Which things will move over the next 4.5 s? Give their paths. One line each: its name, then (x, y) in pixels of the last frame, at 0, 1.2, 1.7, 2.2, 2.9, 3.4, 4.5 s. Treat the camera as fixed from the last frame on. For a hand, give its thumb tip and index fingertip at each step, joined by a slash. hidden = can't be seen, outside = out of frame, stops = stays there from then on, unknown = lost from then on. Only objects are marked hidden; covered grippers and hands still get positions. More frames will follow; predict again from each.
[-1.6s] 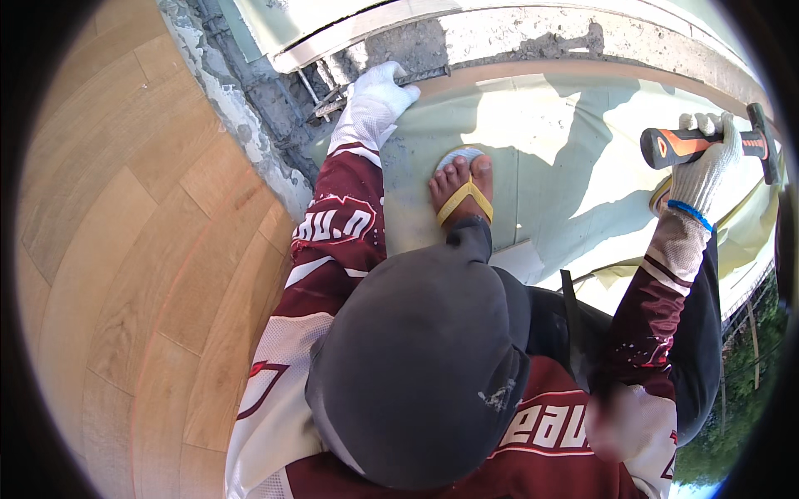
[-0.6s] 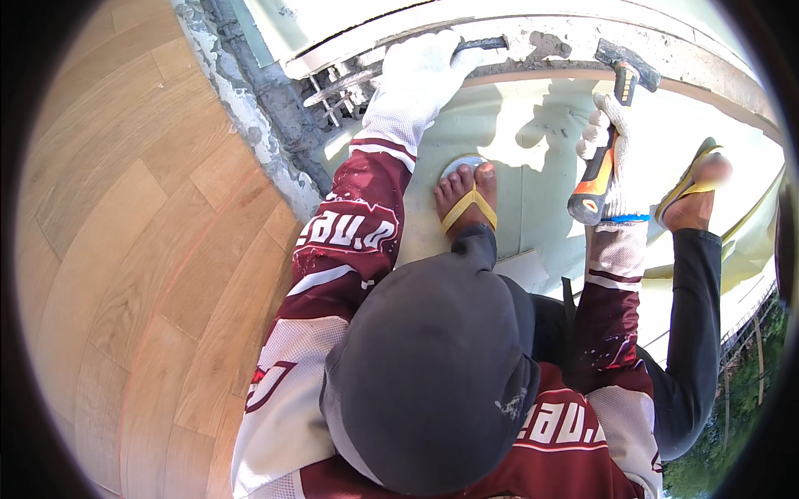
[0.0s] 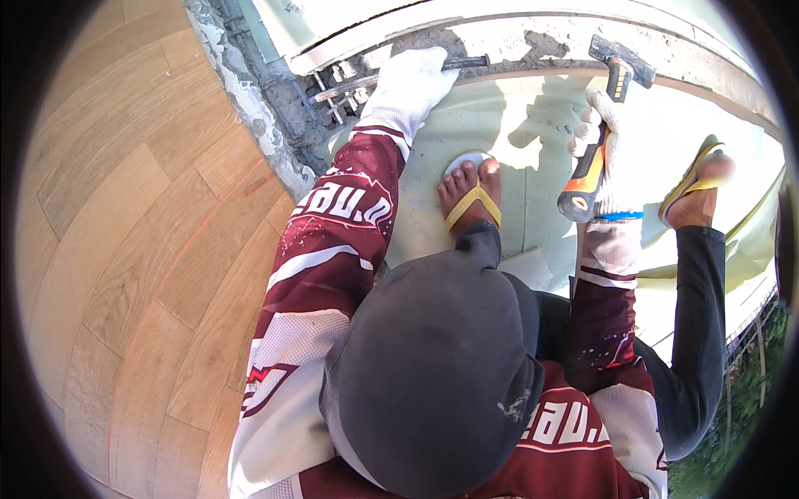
orange and black handled sledge hammer: (605, 125) (612, 118) (648, 116) (630, 131) (583, 101) (606, 127) (528, 130)
steel rod chisel: (407, 75) (391, 75) (409, 74) (391, 80) (392, 76) (399, 78) (391, 62)
left hand: (458, 72)/(440, 63) (429, 67)/(410, 54) (453, 70)/(434, 62) (430, 80)/(412, 72) (432, 65)/(417, 56) (448, 81)/(433, 74) (432, 64)/(415, 53)
right hand: (598, 95)/(595, 99) (594, 88)/(579, 103) (640, 85)/(636, 91) (626, 102)/(621, 102) (562, 89)/(567, 101) (596, 103)/(593, 108) (505, 116)/(506, 126)

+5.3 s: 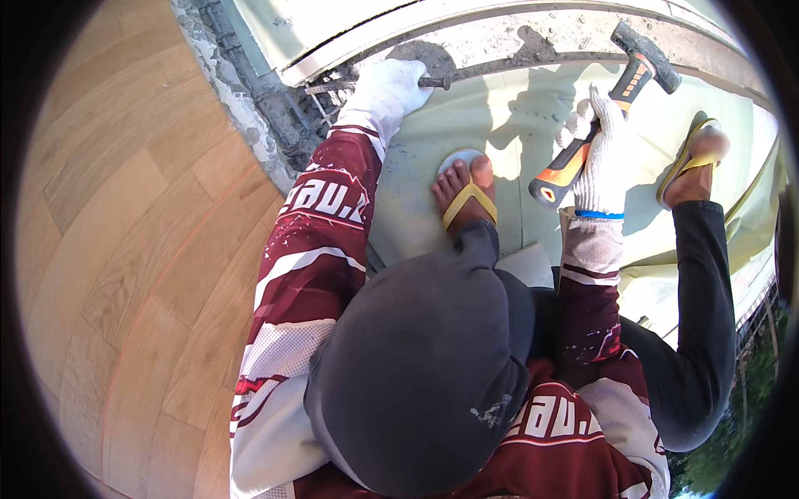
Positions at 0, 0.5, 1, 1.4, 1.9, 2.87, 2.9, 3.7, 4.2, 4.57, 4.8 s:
orange and black handled sledge hammer: (609, 110) (481, 126) (556, 94) (563, 95) (575, 96) (475, 119) (477, 118) (509, 109) (511, 93) (543, 77) (467, 106)
steel rod chisel: (385, 84) (355, 95) (383, 83) (383, 86) (378, 85) (371, 81) (368, 87) (367, 82) (382, 96) (365, 84) (366, 88)
left hand: (432, 87)/(417, 77) (391, 85)/(378, 75) (433, 88)/(427, 81) (433, 92)/(425, 82) (423, 88)/(417, 80) (406, 73)/(392, 60) (403, 76)/(388, 64) (410, 74)/(400, 65) (425, 75)/(409, 83) (397, 65)/(376, 61) (394, 73)/(373, 67)
right hand: (595, 92)/(596, 105) (455, 131)/(460, 133) (532, 90)/(529, 87) (538, 89)/(537, 92) (548, 89)/(550, 105) (457, 134)/(466, 133) (453, 138)/(463, 135) (470, 121)/(471, 120) (484, 102)/(487, 101) (511, 80)/(512, 82) (450, 121)/(456, 123)

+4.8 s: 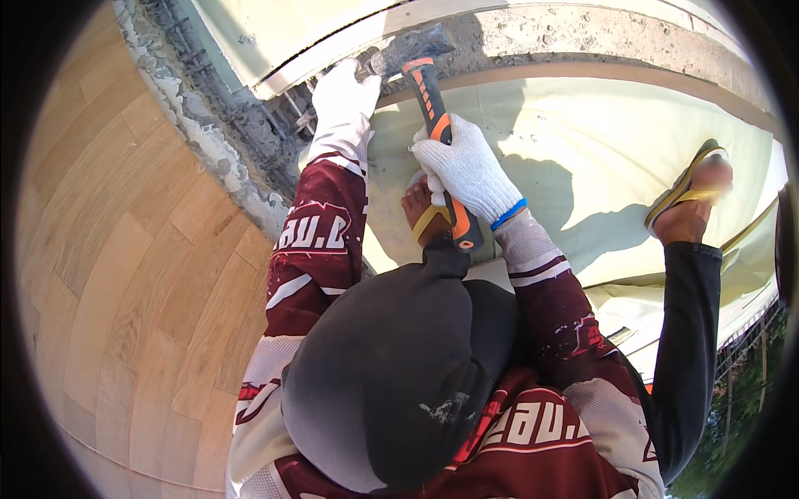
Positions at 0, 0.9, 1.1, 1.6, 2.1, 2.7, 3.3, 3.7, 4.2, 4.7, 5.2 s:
orange and black handled sledge hammer: (438, 125) (496, 117) (513, 116) (658, 142) (573, 138) (607, 138) (695, 150) (483, 144) (467, 146) (568, 123) (719, 211)
steel rod chisel: (346, 90) (369, 109) (378, 113) (360, 106) (359, 111) (348, 112) (344, 114) (352, 114) (333, 109) stops
left hand: (374, 74)/(353, 66) (398, 73)/(386, 87) (409, 84)/(397, 98) (392, 85)/(378, 82) (390, 91)/(375, 88) (375, 86)/(364, 90) (368, 85)/(359, 93) (384, 93)/(370, 91) (355, 86)/(339, 86) stops
right hand: (418, 143)/(426, 141) (471, 129)/(476, 130) (485, 122)/(489, 116) (643, 106)/(639, 122) (544, 152)/(540, 149) (586, 137)/(581, 135) (658, 131)/(658, 133) (499, 152)/(499, 158) (498, 129)/(492, 131) (602, 106)/(571, 102) (753, 166)/(704, 115)

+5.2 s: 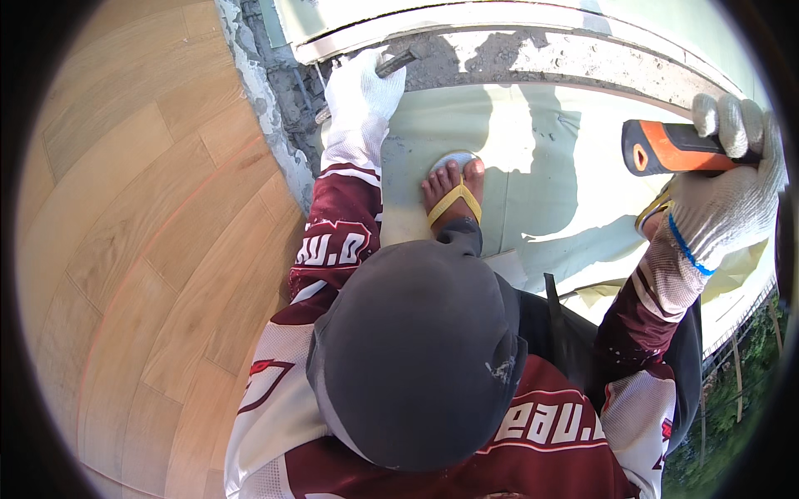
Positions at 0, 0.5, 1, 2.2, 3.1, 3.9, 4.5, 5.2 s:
orange and black handled sledge hammer: (712, 147) (744, 170) (720, 168) (734, 171) (484, 123) (709, 115) (747, 169) (770, 164)
steel rod chisel: (368, 84) (366, 84) (362, 85) (352, 84) (356, 92) stops
left hand: (396, 69)/(378, 66) (391, 61)/(380, 62) (385, 64)/(375, 67) (364, 64)/(356, 73) (375, 70)/(365, 74) (372, 66)/(366, 83) (379, 72)/(363, 79) (379, 69)/(364, 77)

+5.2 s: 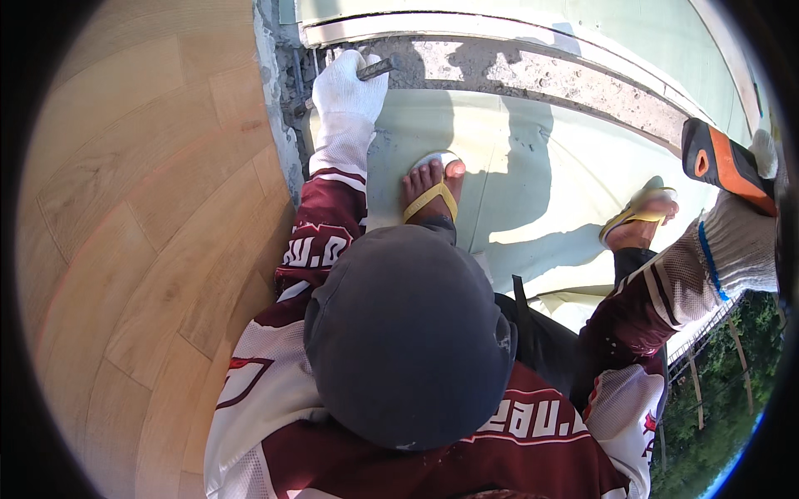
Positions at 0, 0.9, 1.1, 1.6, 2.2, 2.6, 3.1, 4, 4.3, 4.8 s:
orange and black handled sledge hammer: (739, 170) (488, 134) (522, 128) (531, 133) (527, 139) (527, 138) (538, 130) (477, 148) (618, 150) (554, 114)
steel rod chisel: (355, 81) (353, 93) (349, 90) (364, 71) (407, 114) (379, 110) (366, 93) (358, 97) (357, 87) (414, 86)
left hand: (380, 63)/(362, 69) (374, 75)/(359, 86) (371, 75)/(356, 82) (390, 47)/(378, 69) (439, 94)/(423, 114) (411, 92)/(389, 108) (394, 68)/(373, 92) (381, 74)/(366, 91) (379, 68)/(362, 80) (467, 63)/(436, 80)

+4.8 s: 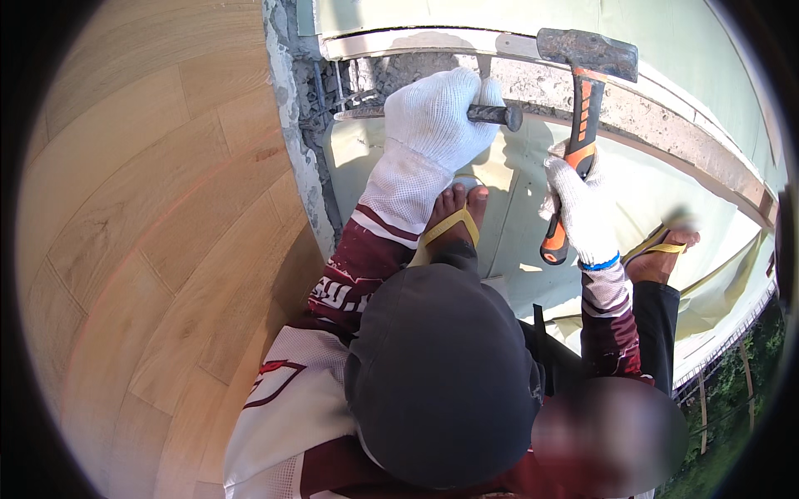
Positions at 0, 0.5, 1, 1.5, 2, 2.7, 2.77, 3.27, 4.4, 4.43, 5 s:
orange and black handled sledge hammer: (581, 145) (586, 147) (526, 166) (621, 134) (611, 126) (608, 68) (513, 92) (541, 80) (524, 123) (535, 122) (535, 126)
steel rod chisel: (437, 112) (404, 87) (401, 115) (396, 101) (400, 85) (386, 64) (383, 66) (384, 66) (384, 79) stops
left hand: (493, 89)/(460, 107) (448, 68)/(431, 71) (436, 107)/(431, 103) (439, 89)/(432, 88) (430, 56)/(417, 72) (408, 29)/(395, 50) (402, 29)/(391, 50) (407, 31)/(392, 48) (409, 48)/(390, 68) (407, 49)/(389, 69) (403, 53)/(386, 65)
right hand: (549, 164)/(556, 153) (557, 169)/(558, 159) (501, 190)/(509, 182) (585, 152)/(590, 140) (578, 150)/(580, 139) (548, 105)/(555, 94) (515, 130)/(525, 118) (532, 113)/(540, 104) (515, 147)/(525, 137) (529, 152)/(538, 142) (513, 169)/(519, 157)

